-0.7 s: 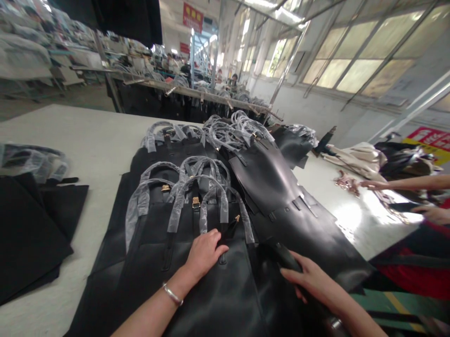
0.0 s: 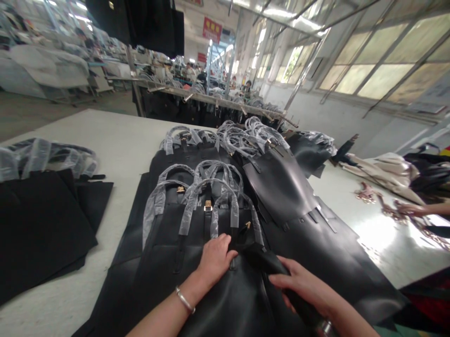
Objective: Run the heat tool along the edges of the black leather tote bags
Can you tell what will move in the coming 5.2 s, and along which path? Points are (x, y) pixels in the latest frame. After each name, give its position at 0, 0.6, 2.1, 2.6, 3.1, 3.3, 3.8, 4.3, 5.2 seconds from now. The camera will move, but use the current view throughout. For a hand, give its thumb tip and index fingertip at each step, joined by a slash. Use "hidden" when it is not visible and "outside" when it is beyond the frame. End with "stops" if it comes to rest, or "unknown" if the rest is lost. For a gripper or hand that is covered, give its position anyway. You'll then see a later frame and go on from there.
black handheld heat tool: (273, 267) (269, 267) (218, 269) (213, 283) (205, 294) (204, 281) (203, 288) (213, 282) (177, 291)
black leather tote panel with handle and buckle strap: (233, 298) (234, 297) (179, 326) (176, 333) (191, 330) (192, 327) (194, 324) (198, 322) (215, 321)
left hand: (236, 250)/(231, 247) (236, 250)/(232, 245) (167, 257)/(164, 243) (167, 255)/(166, 256) (176, 267)/(178, 263) (176, 269)/(179, 263) (178, 272)/(179, 262) (178, 274)/(178, 256) (177, 298)/(182, 273)
right hand: (271, 280)/(266, 270) (266, 278)/(260, 270) (213, 287)/(211, 264) (213, 314)/(212, 265) (203, 324)/(198, 275) (200, 314)/(197, 269) (200, 312)/(197, 271) (212, 313)/(210, 269) (175, 334)/(174, 269)

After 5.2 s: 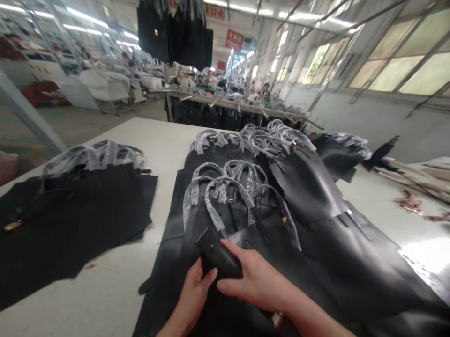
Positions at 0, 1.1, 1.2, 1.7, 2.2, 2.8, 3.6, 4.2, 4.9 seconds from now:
black handheld heat tool: (222, 259) (276, 241) (284, 248) (330, 266) (302, 282) (290, 267) (257, 257) (240, 269) (224, 265)
black leather tote panel with handle and buckle strap: (250, 295) (249, 289) (250, 288) (259, 299) (255, 291) (249, 288) (244, 285) stops
left hand: (217, 270)/(217, 253) (214, 265)/(212, 245) (215, 260)/(211, 244) (254, 211)/(248, 197) (258, 294)/(262, 276) (262, 296)/(265, 276) (261, 297)/(264, 286) (261, 315)/(262, 297) (259, 316)/(259, 296)
right hand: (225, 289)/(217, 244) (273, 255)/(268, 231) (283, 261)/(279, 236) (328, 282)/(320, 252) (306, 300)/(295, 269) (288, 277)/(280, 257) (259, 271)/(249, 254) (248, 294)/(232, 270) (228, 284)/(218, 268)

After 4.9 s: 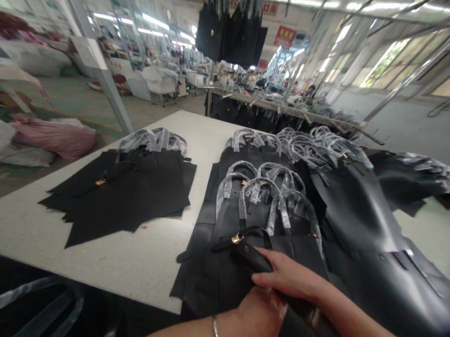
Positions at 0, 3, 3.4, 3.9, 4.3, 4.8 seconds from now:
black handheld heat tool: (257, 262) hidden hidden hidden outside outside
black leather tote panel with handle and buckle strap: (267, 288) hidden hidden hidden hidden outside

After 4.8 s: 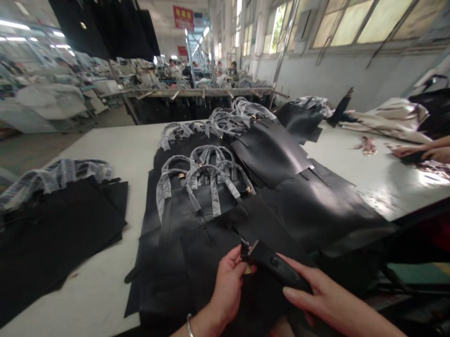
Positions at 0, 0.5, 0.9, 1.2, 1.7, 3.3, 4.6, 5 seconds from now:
black handheld heat tool: (278, 270) (284, 258) (282, 275) (274, 280) (271, 264) (245, 226) hidden (248, 229)
black leather tote panel with handle and buckle strap: (243, 267) (240, 268) (240, 267) (239, 267) (239, 265) hidden hidden (269, 260)
left hand: (256, 262)/(256, 245) (244, 262)/(246, 253) (246, 263)/(240, 247) (246, 266)/(241, 245) (250, 264)/(250, 247) unknown
right hand: (284, 290)/(272, 255) (283, 274)/(279, 246) (285, 300)/(271, 261) (279, 307)/(260, 265) (273, 288)/(262, 253) (260, 246)/(266, 220) unknown

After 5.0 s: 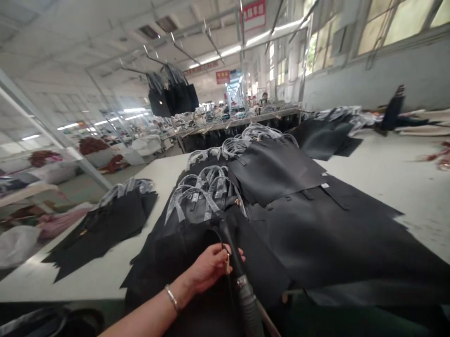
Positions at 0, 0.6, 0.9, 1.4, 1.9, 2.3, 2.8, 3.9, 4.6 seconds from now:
black leather tote panel with handle and buckle strap: (214, 267) (199, 264) (195, 262) stops
pink thread snips: hidden hidden (178, 257) (175, 271) (193, 245) (190, 235) (187, 233) (189, 236) (191, 234)
left hand: (231, 249)/(232, 253) (221, 257)/(231, 258) (219, 263)/(225, 263) (218, 258)/(229, 259) (218, 260)/(228, 264) (218, 260)/(226, 266) (218, 263)/(225, 268) (219, 267)/(229, 272) (218, 265)/(227, 273)

